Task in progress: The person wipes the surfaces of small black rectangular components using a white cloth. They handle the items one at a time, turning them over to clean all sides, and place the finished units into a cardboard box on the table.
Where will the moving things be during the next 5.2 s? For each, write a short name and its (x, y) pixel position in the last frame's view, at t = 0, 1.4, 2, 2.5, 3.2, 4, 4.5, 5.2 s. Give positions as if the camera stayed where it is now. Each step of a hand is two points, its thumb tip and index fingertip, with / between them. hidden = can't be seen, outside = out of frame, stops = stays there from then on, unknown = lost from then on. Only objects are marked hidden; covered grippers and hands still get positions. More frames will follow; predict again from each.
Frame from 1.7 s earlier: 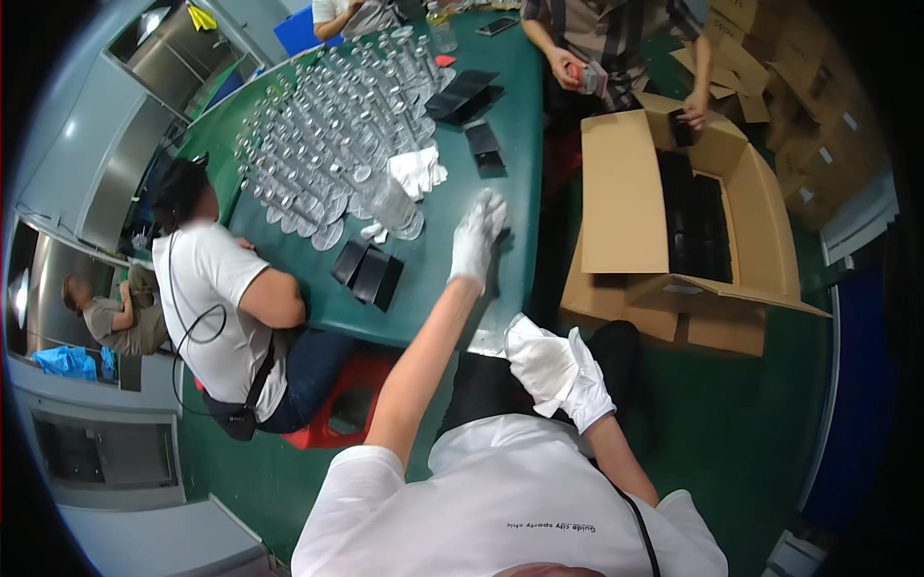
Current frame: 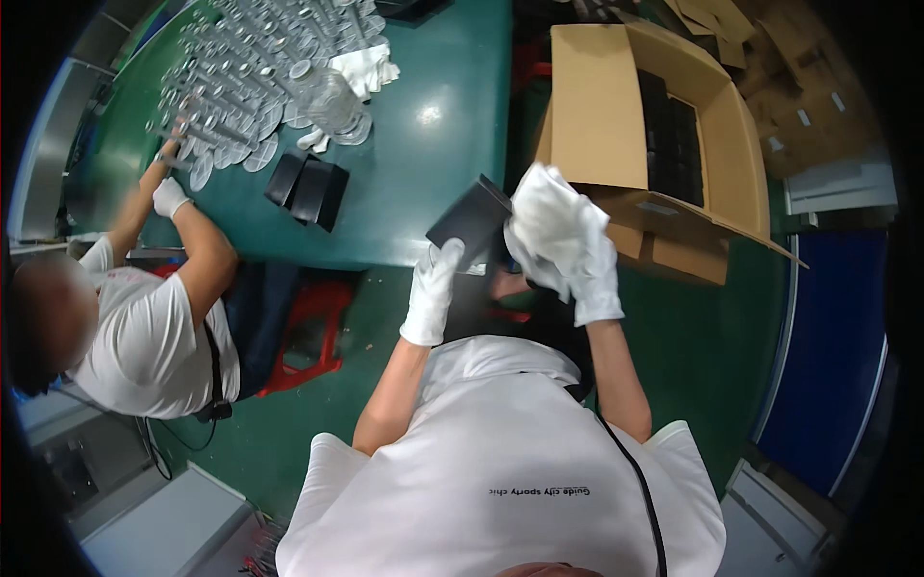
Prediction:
white wiping cloth: (546, 224) (506, 172) (485, 282) (442, 217) (519, 224) (503, 229) (408, 232) (409, 231)
black rectangular component: (469, 221) (462, 224) (465, 234) (436, 240) (464, 262) (337, 180) (299, 171) (296, 175)
left hand: (462, 244)/(470, 236) (479, 255)/(472, 236) (451, 269)/(451, 261) (470, 257)/(467, 253) (473, 275)/(472, 261) (357, 208)/(350, 196) (318, 194)/(312, 194) (314, 200)/(302, 195)
right hand: (553, 227)/(564, 213) (495, 212)/(485, 181) (489, 286)/(471, 261) (463, 234)/(455, 217) (538, 213)/(530, 211) (518, 186)/(485, 188) (411, 190)/(396, 199) (418, 192)/(409, 204)

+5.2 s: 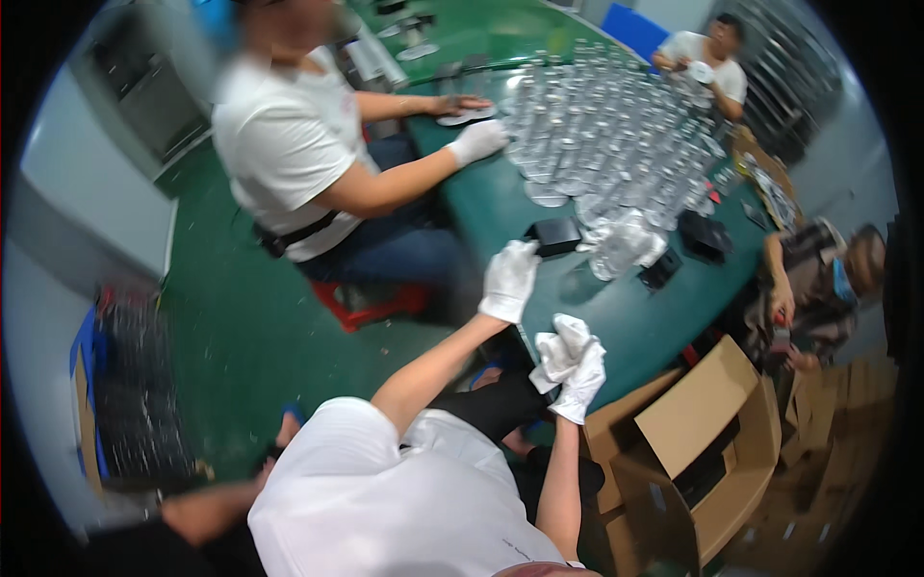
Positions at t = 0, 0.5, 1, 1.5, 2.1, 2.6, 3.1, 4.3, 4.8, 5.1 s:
left hand: (537, 260)/(535, 248) (510, 235)/(507, 231) (568, 277)/(559, 278) (571, 290)/(573, 288) (583, 297)/(577, 306) stops
right hand: (595, 339)/(576, 336) (548, 338)/(557, 335) (549, 348)/(561, 345) (576, 348)/(560, 346) (566, 361)/(568, 356) (571, 360)/(564, 360) (568, 362)/(562, 360) (572, 371)/(569, 359) (563, 365)/(565, 354) (566, 363)/(567, 355)

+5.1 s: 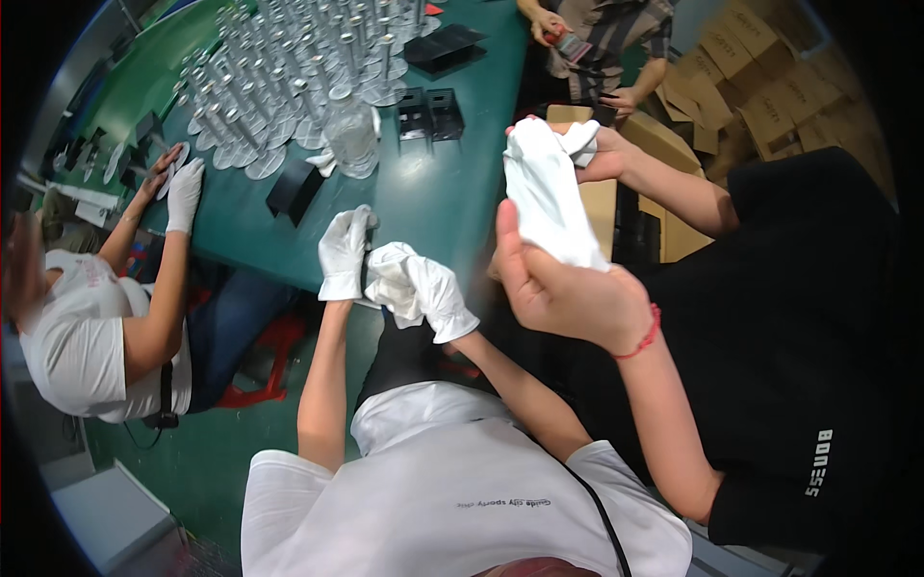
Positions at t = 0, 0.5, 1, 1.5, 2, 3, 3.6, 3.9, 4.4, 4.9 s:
white wiping cloth: (394, 281) (419, 274) (411, 283) (410, 280) (405, 277) (467, 275) (455, 287) (497, 236) (406, 183) (411, 253)
black rectangular component: (413, 114) (413, 114) (413, 114) (413, 114) (413, 114) (409, 179) (376, 200) (355, 205) stops
black rectangular component: (445, 114) (445, 114) (445, 114) (445, 114) (445, 114) (440, 199) (418, 202) (418, 202) (413, 202) (408, 203)
crumpled spare white glove: (577, 141) (577, 141) (577, 141) (443, 169) (419, 101) (381, 113) stops
left hand: (364, 208)/(370, 220) (367, 210)/(373, 219) (364, 209)/(371, 209) (423, 180)/(424, 149) (405, 92)/(410, 76) (409, 199)/(412, 199) (366, 233)/(361, 222) (382, 250)/(354, 232) (397, 213)/(411, 203) (385, 212)/(405, 225)
right hand: (408, 273)/(403, 266) (422, 271)/(429, 253) (421, 270)/(422, 248) (424, 266)/(422, 240) (405, 271)/(410, 250) (504, 250)/(457, 250) (497, 258)/(463, 257) (519, 210)/(483, 209) (399, 187)/(392, 165) (421, 278)/(406, 262)

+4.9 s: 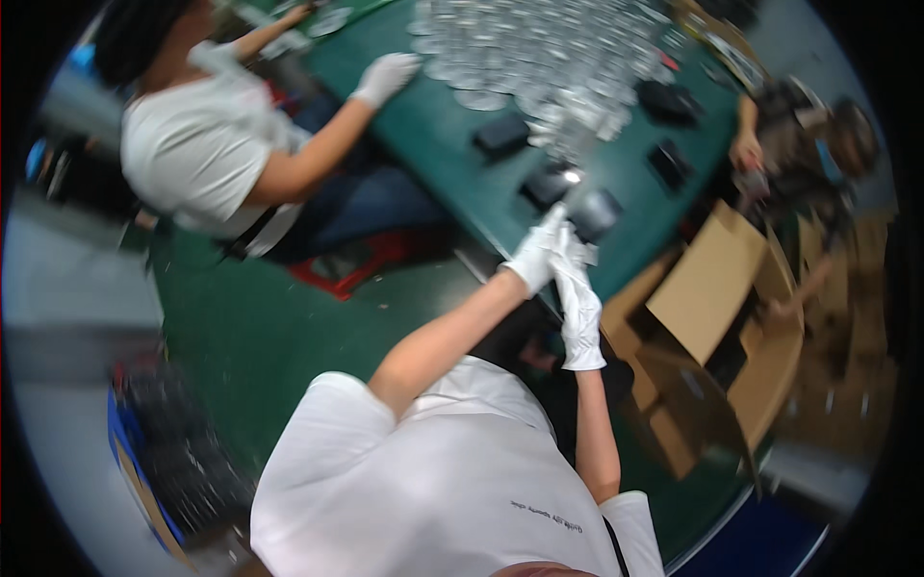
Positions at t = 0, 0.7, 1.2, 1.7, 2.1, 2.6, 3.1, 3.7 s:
white wiping cloth: (576, 257) (574, 268) (648, 284) (591, 286) (622, 290) (572, 243) (588, 312) (554, 328)
black rectangular component: (593, 215) (609, 235) (605, 300) (585, 268) (570, 246) (554, 236) (536, 225) (530, 153)
left hand: (572, 209)/(579, 230) (587, 248)/(602, 253) (583, 315)/(599, 309) (578, 297)/(584, 281) (569, 281)/(556, 272) (563, 272)/(563, 258) (527, 257)/(518, 260) (499, 198)/(498, 191)
right hand: (571, 282)/(566, 262) (555, 288)/(582, 255) (672, 312)/(642, 287) (546, 302)/(554, 271) (661, 302)/(648, 283) (540, 264)/(542, 241) (585, 334)/(591, 320) (556, 341)/(569, 327)

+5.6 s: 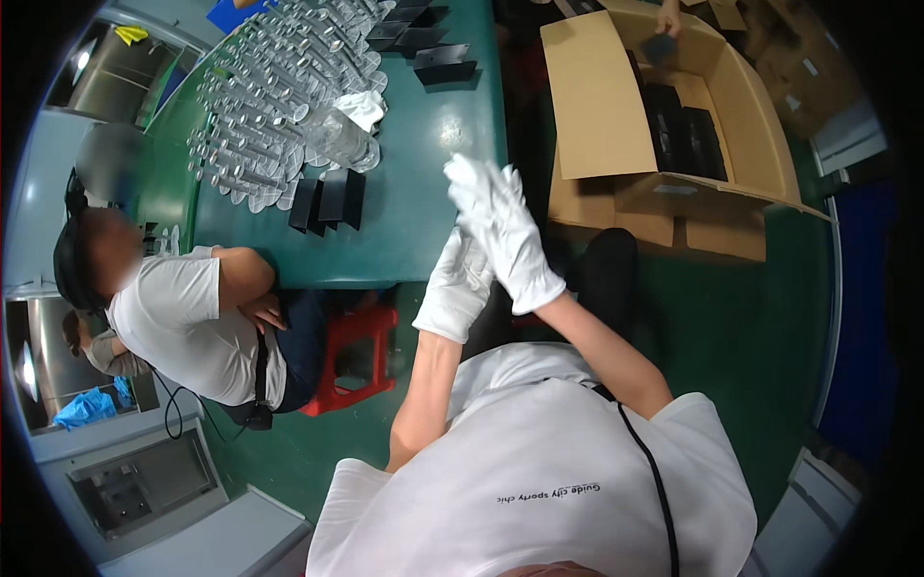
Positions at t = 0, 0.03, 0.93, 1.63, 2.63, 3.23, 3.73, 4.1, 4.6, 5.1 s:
white wiping cloth: (474, 188) (468, 194) (522, 191) (481, 253) (413, 238) (447, 182) (498, 217) (474, 246) (457, 250) (450, 245)
black rectangular component: hidden hidden (485, 226) (439, 214) hidden (428, 232) (372, 210) (367, 213) (346, 206) (346, 206)
black rectangular component: (442, 56) (442, 56) (442, 56) (442, 56) (442, 56) (442, 56) (442, 56) (442, 56) (442, 56) (465, 48)
left hand: (453, 234)/(464, 224) (448, 235)/(461, 224) (470, 266)/(482, 254) (430, 247)/(429, 238) (437, 258)/(427, 260) (446, 251)/(446, 242) (401, 233)/(389, 217) (391, 238)/(390, 245) (367, 243)/(347, 230) (482, 49)/(440, 20)
right hand: (470, 220)/(458, 186) (463, 232)/(448, 198) (528, 225)/(523, 203) (504, 260)/(499, 234) (423, 271)/(398, 253) (479, 228)/(454, 212) (516, 184)/(507, 184) (491, 219)/(479, 223) (476, 256)/(470, 242) (448, 251)/(448, 234)

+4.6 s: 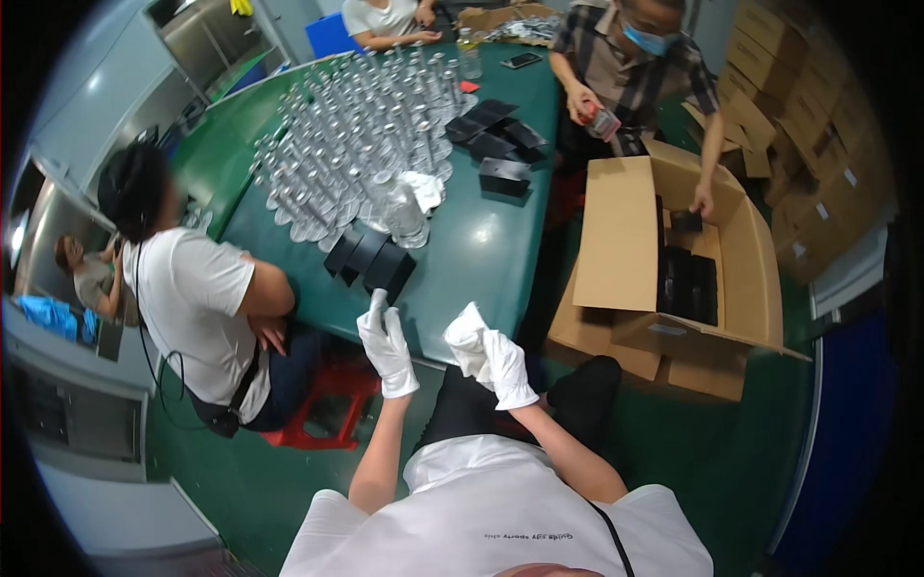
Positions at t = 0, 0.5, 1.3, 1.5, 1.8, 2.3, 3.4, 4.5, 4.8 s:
white wiping cloth: (469, 340) (464, 334) (476, 336) (474, 339) (534, 318) (463, 282) (523, 306) (477, 331) (531, 349)
black rectangular component: (504, 180) (519, 181) (478, 213) (479, 238) (466, 301) hidden (502, 341) (485, 323) (480, 317)
black rectangular component: (505, 167) (528, 166) (495, 198) (491, 222) (478, 278) (430, 304) stops
left hand: (396, 308)/(383, 290) (541, 172)/(516, 134) (489, 193)/(494, 172) (460, 256)/(479, 229) (456, 338)/(463, 312) (432, 310)/(460, 303) (500, 371)/(495, 351) (485, 355)/(488, 339) (485, 344)/(479, 331)
right hand: (484, 350)/(482, 336) (462, 338)/(466, 324) (472, 325)/(462, 338) (479, 341)/(487, 326) (571, 293)/(547, 286) (447, 303)/(447, 273) (521, 336)/(520, 314) (446, 359)/(443, 329) (542, 341)/(551, 318)

